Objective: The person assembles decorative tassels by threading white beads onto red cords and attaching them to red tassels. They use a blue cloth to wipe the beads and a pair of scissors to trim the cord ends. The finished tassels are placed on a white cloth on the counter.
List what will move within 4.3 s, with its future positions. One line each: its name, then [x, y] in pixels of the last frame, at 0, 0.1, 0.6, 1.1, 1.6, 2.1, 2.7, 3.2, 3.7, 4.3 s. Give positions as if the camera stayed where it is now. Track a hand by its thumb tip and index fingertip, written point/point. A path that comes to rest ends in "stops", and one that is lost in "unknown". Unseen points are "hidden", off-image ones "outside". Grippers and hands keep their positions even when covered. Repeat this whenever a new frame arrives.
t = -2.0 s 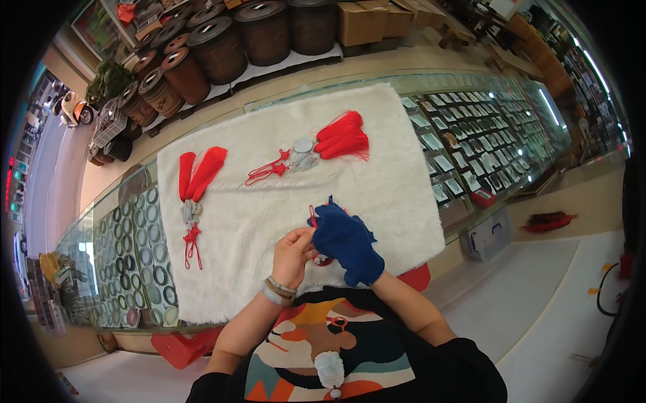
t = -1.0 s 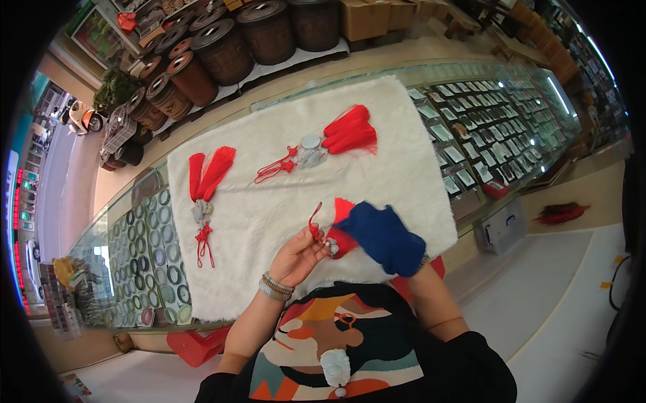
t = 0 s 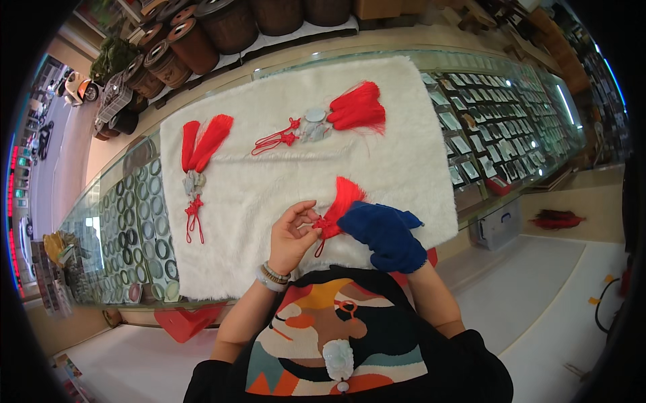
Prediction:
blue cloth: [383, 234] [379, 236] [364, 235] [362, 235] [360, 236] [360, 236] [366, 233] [372, 215] [340, 232] [342, 237]
red tassel ornament with jade beads: [336, 214] [335, 214] [342, 200] [345, 197] [347, 197] [346, 197] [331, 217] [323, 232] [346, 197] [341, 204]
left hand: [318, 232]/[313, 203] [320, 233]/[313, 200] [322, 234]/[315, 199] [321, 231]/[324, 223] [321, 238]/[324, 225] [321, 237]/[319, 221] [311, 238]/[312, 226] [311, 240]/[317, 235] [292, 230]/[289, 226] [297, 225]/[298, 223]
right hand: [371, 246]/[349, 225] [366, 249]/[344, 227] [333, 239]/[326, 229] [330, 233]/[334, 232] [331, 241]/[331, 239] [327, 235]/[332, 232] [338, 230]/[333, 216] [350, 224]/[344, 206] [310, 247]/[315, 244] [316, 253]/[312, 248]

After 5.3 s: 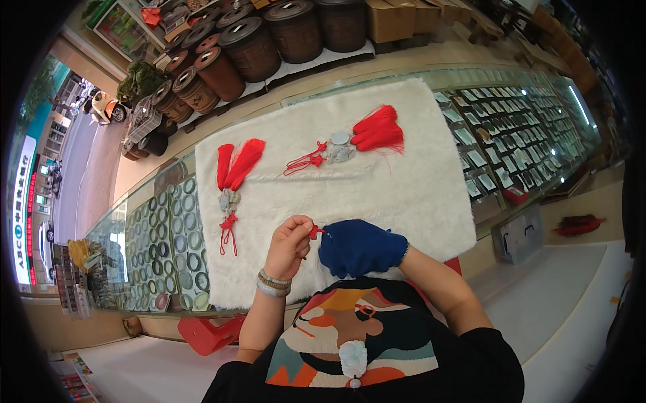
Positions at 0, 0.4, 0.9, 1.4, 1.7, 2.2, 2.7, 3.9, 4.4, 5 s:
blue cloth: [360, 247] [362, 246] [369, 244] [365, 246] [376, 246] [381, 246] [375, 250] [386, 243] stops
red tassel ornament with jade beads: [317, 232] [333, 245] [339, 248] [314, 239] [334, 247] [344, 246] [345, 241] [355, 235] [354, 232] [366, 232]
left hand: [307, 224]/[310, 221] [301, 225]/[304, 223] [300, 225]/[304, 222] [289, 225]/[294, 217] [286, 230]/[290, 222] [281, 233]/[288, 227] [286, 229]/[299, 222] [326, 247]/[327, 232] [320, 241]/[320, 228] [334, 270]/[340, 262]
right hand: [338, 264]/[338, 260] [336, 266]/[334, 259] [347, 271]/[328, 255] [330, 260]/[335, 255] [342, 264]/[343, 257] [349, 266]/[348, 256] [341, 257]/[342, 237] [356, 250]/[361, 242] [352, 252]/[359, 242] [357, 253]/[363, 245]

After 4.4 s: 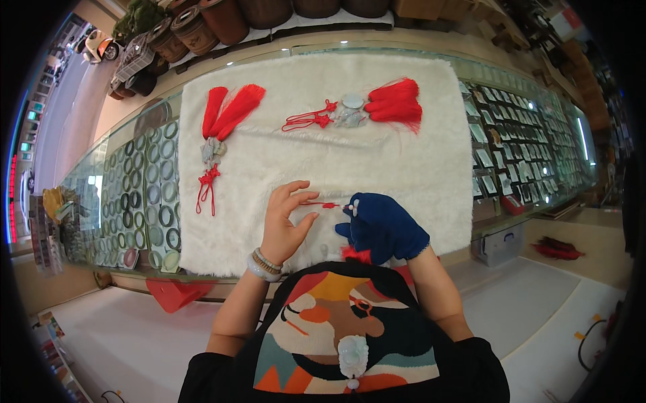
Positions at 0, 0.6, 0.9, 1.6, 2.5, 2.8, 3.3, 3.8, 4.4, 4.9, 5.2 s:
blue cloth: [386, 227] [388, 228] [389, 229] [388, 230] [384, 230] [385, 229] [400, 219] [425, 198] [415, 189] [419, 182] [419, 182]
red tassel ornament with jade beads: [352, 209] [364, 211] [363, 217] [355, 220] [349, 223] [350, 222] [357, 218] [356, 216] [338, 214] stops
left hand: [313, 213]/[315, 199] [321, 246]/[329, 237] [337, 222]/[346, 214] [338, 225]/[342, 221] [333, 211]/[342, 227] [331, 211]/[342, 229] [321, 197]/[345, 225] [321, 205]/[336, 221] [282, 212]/[293, 216] [296, 237]/[314, 235] [306, 235]/[327, 235]
right hand: [346, 231]/[355, 221] [351, 232]/[358, 224] [349, 232]/[351, 226] [350, 235]/[353, 225] [345, 244]/[345, 225] [348, 240]/[345, 225] [357, 234]/[355, 212] [395, 209]/[395, 187] [388, 176]/[386, 159] [313, 251]/[308, 238] [320, 247]/[315, 235]

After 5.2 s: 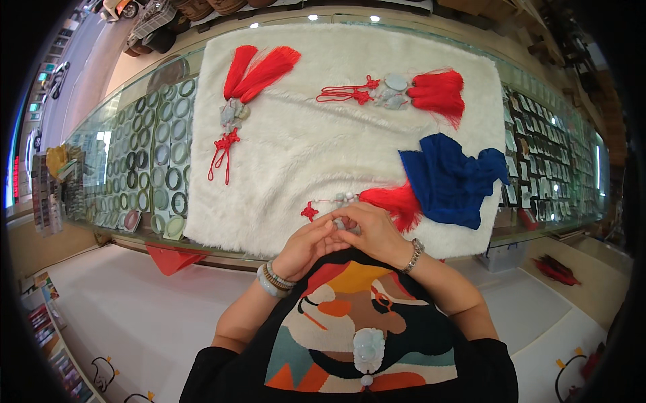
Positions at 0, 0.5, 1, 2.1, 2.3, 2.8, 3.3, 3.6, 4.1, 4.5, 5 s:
red tassel ornament with jade beads: [360, 197] [361, 199] [360, 199] [360, 199] [360, 199] [359, 199] [357, 199] [346, 200] [345, 199] [349, 202] [349, 202]
left hand: [329, 218]/[349, 220] [312, 206]/[311, 200] [316, 212]/[314, 210] [322, 210]/[319, 207] [322, 209]/[319, 208] [319, 209]/[316, 207] [317, 205]/[313, 203] [324, 209]/[318, 202] [329, 209]/[327, 202] stops
right hand: [340, 232]/[337, 218] [362, 228]/[358, 220] [359, 235]/[353, 224] [358, 239]/[356, 230] [358, 238]/[355, 229] [357, 239]/[354, 229] [365, 215]/[361, 204] [357, 203]/[350, 198] [343, 205]/[340, 195] [345, 192]/[346, 190] [345, 194]/[348, 190]

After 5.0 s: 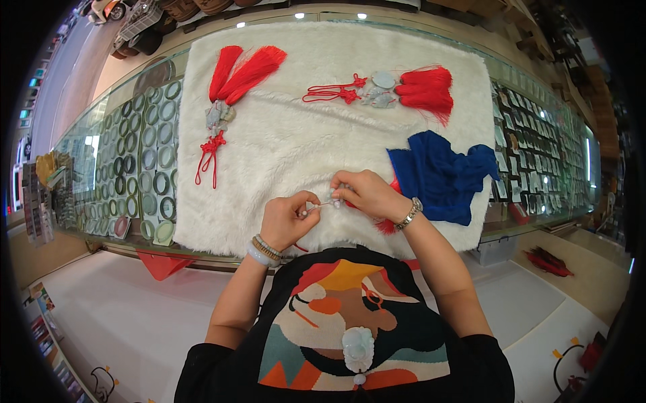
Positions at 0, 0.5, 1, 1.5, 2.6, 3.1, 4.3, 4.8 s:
red tassel ornament with jade beads: [338, 203] [337, 203] [337, 203] [338, 203] [338, 203] [337, 203] [323, 204] [365, 192]
left hand: [318, 210]/[316, 204] [317, 209]/[316, 205] [319, 207]/[316, 203] [319, 209]/[318, 205] [321, 209]/[317, 206] [319, 208]/[316, 205] [310, 211]/[303, 202] [297, 201]/[289, 201]
right hand: [334, 194]/[337, 190] [333, 195]/[336, 192] [332, 196]/[334, 193] [331, 194]/[334, 193] [330, 195]/[333, 194] [330, 196]/[333, 195] [322, 216]/[313, 201] [301, 211]/[295, 197]

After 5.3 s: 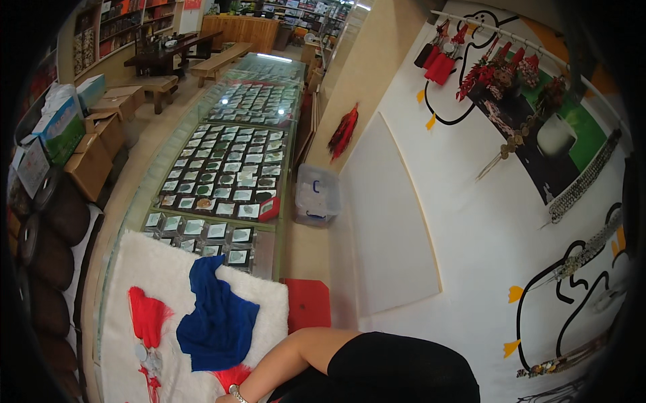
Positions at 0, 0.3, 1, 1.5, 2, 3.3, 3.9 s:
red tassel ornament with jade beads: [232, 377] [233, 376] outside outside outside outside outside
right hand: outside outside [244, 381]/[233, 382] [248, 394]/[239, 397] [252, 396]/[240, 396] [245, 399]/[238, 400] outside

